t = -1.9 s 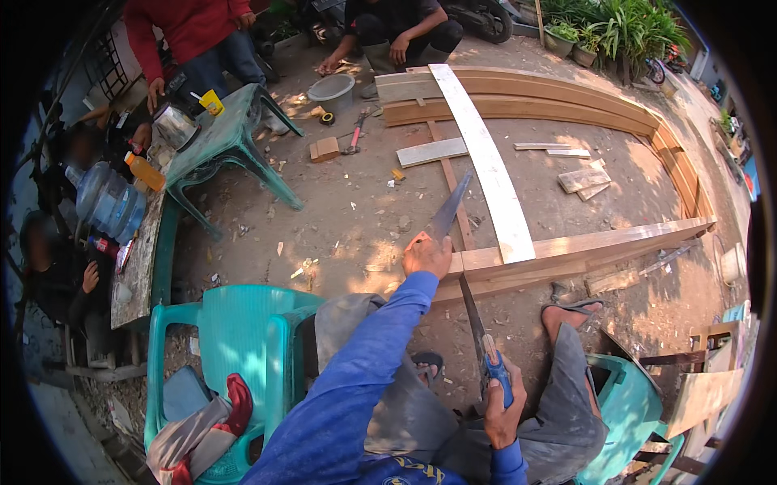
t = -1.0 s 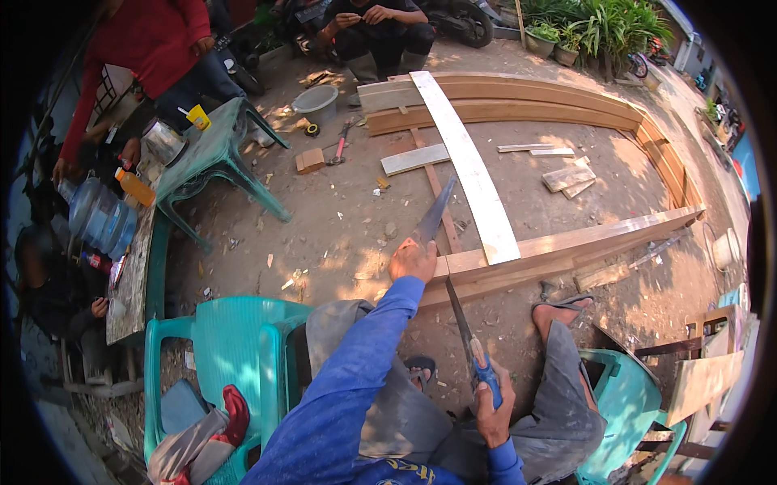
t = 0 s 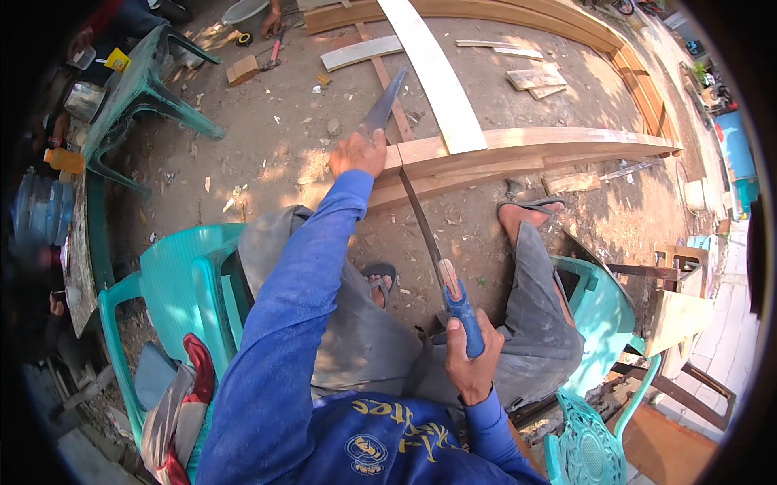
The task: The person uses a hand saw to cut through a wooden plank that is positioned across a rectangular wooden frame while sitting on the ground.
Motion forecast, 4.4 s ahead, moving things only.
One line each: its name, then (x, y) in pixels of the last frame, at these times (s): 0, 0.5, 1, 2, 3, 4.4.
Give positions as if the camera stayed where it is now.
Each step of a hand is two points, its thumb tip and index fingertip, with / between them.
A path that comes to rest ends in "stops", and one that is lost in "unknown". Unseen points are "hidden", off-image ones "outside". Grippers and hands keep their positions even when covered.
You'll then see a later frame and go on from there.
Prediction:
hand saw with blue handle: (442, 262) (435, 252) (422, 222) (419, 191) (415, 180) (418, 205)
right hand: (451, 315)/(462, 327) (443, 305)/(451, 317) (428, 269)/(436, 281) (413, 243)/(420, 240) (411, 232)/(415, 240) (423, 255)/(427, 265)

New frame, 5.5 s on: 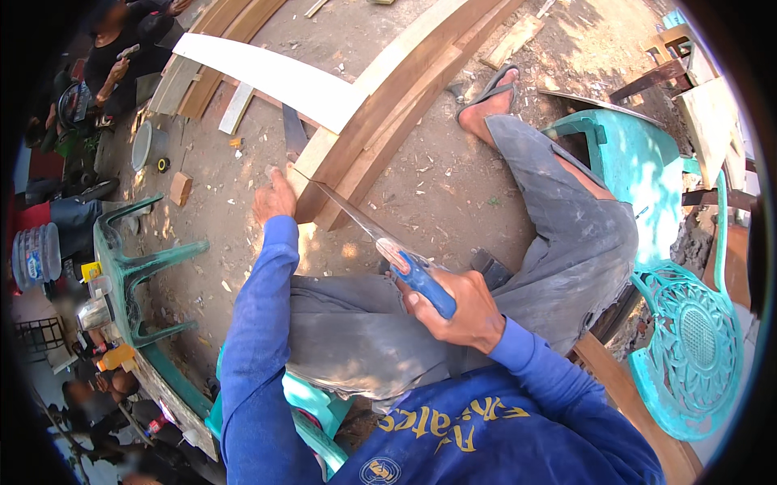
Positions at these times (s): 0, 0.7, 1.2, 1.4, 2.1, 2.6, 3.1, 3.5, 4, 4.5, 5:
hand saw with blue handle: (380, 240) (375, 221) (333, 193) (334, 192) (342, 193) (408, 253) (393, 245) (355, 210) (341, 203) stops
left hand: (277, 169)/(276, 191) (287, 163)/(290, 184) (288, 164)/(291, 186) (288, 164)/(292, 185) (291, 162)/(294, 182) (288, 163)/(293, 182) (283, 168)/(288, 184) (283, 165)/(288, 183) (281, 165)/(282, 185) (274, 166)/(271, 190) (273, 165)/(273, 189)
right hand: (415, 301)/(425, 291) (414, 272)/(422, 273) (364, 229)/(380, 234) (365, 228)/(380, 233) (370, 233)/(386, 233) (449, 301)/(460, 307) (438, 298)/(449, 299) (396, 256)/(413, 262) (379, 253)/(394, 259) (370, 255)/(386, 256) (377, 264)/(387, 261)

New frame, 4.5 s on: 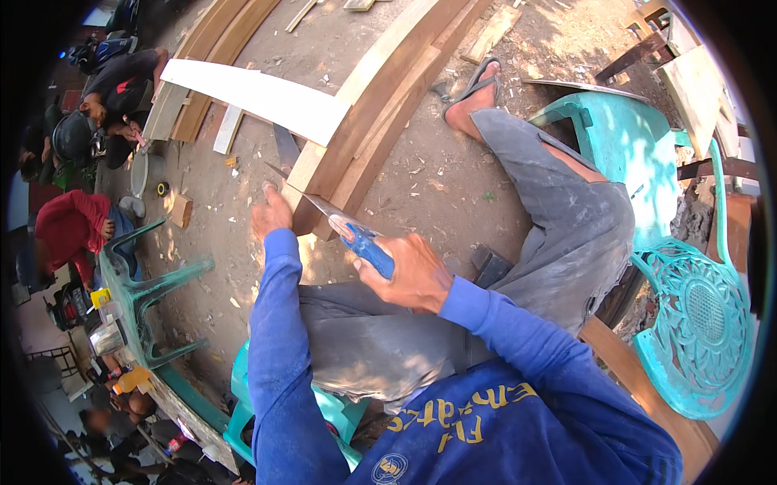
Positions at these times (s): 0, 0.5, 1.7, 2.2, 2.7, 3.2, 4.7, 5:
hand saw with blue handle: (330, 215) (332, 215) (390, 260) (396, 263) (400, 262) (408, 261) (387, 253) (326, 199)
right hand: (366, 261)/(382, 260) (374, 269)/(384, 265) (428, 315)/(436, 308) (437, 318)/(438, 309) (438, 307)/(437, 300) (450, 308)/(443, 297) (430, 303)/(431, 292) (360, 242)/(378, 244)

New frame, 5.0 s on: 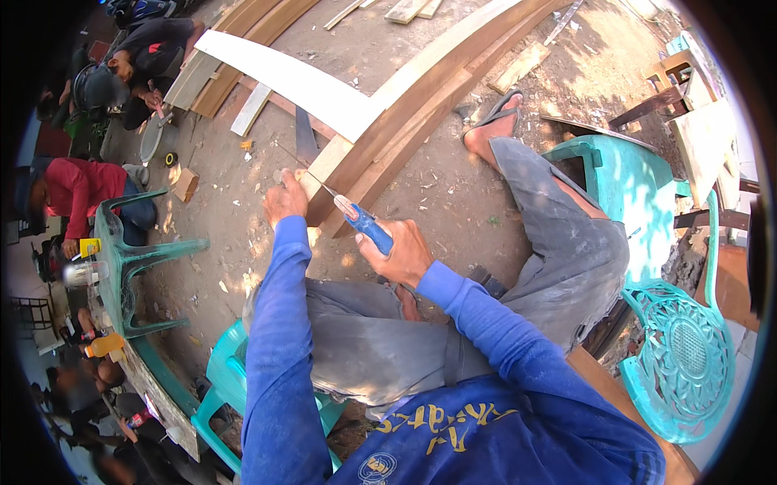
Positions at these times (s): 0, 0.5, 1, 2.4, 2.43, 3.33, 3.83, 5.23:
hand saw with blue handle: (336, 196) (338, 200) (347, 205) (388, 251) (374, 235) (359, 221) (361, 220) (417, 266)
left hand: (288, 168)/(285, 191) (283, 167)/(281, 194) (288, 168)/(288, 191) (275, 171)/(273, 195) (278, 170)/(275, 194) (280, 163)/(270, 190) (326, 216)/(295, 182) (322, 206)/(299, 187)
right hand: (363, 242)/(379, 248) (369, 251)/(381, 249) (374, 250)/(388, 253) (415, 303)/(427, 299) (404, 288)/(415, 284) (390, 268)/(396, 263) (390, 262)/(397, 261) (448, 308)/(455, 308)

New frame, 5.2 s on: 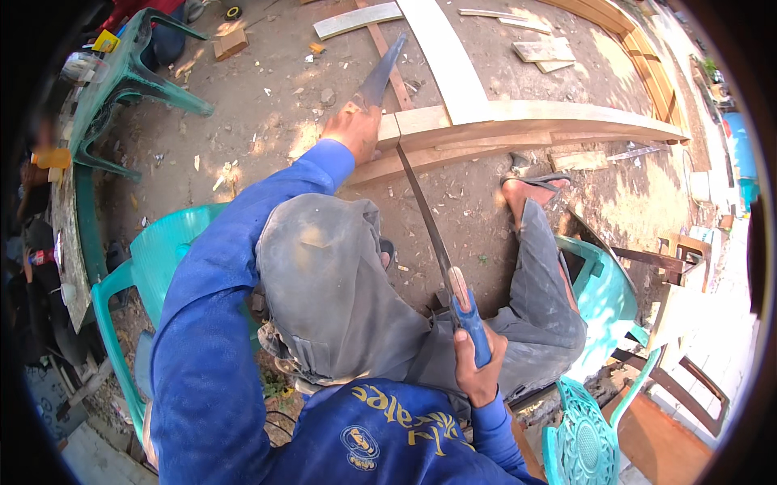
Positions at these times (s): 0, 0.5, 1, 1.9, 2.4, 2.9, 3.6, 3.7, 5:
hand saw with blue handle: (448, 267) (431, 207) (417, 189) (447, 262) (448, 258) (446, 252) (432, 214) (454, 275) (420, 166)
right hand: (456, 319)/(455, 322) (440, 262)/(442, 273) (422, 239)/(427, 246) (460, 312)/(458, 323) (458, 306)/(456, 318) (453, 299)/(450, 302) (440, 275)/(442, 282) (461, 327)/(460, 331) (429, 212)/(434, 233)

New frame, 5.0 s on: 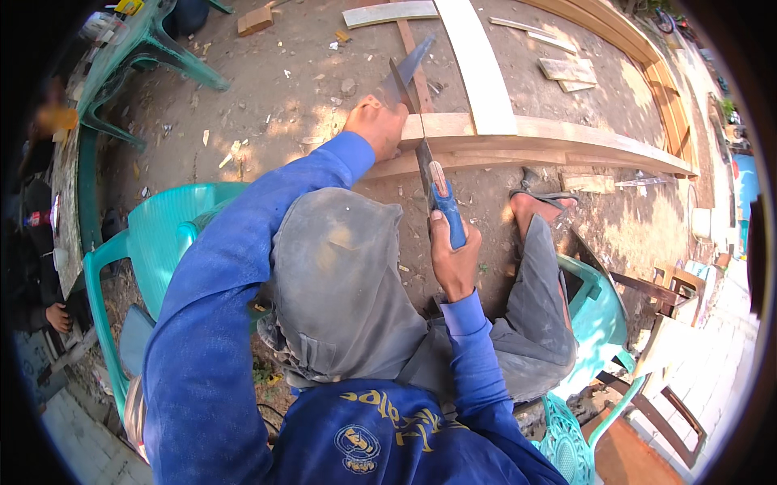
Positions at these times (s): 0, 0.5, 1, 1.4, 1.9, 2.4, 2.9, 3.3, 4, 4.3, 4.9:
hand saw with blue handle: (430, 170) (426, 172) (450, 258) (423, 174) (450, 257) (452, 284) (445, 262) (432, 197) (447, 280) (431, 184) (445, 272)
right hand: (435, 216)/(437, 238) (430, 222)/(432, 237) (455, 314)/(453, 320) (427, 225)/(427, 230) (455, 310)/(455, 317) (455, 338)/(454, 333) (449, 323)/(447, 328) (433, 259)/(433, 273) (448, 330)/(447, 330) (435, 251)/(437, 267) (439, 334)/(440, 321)

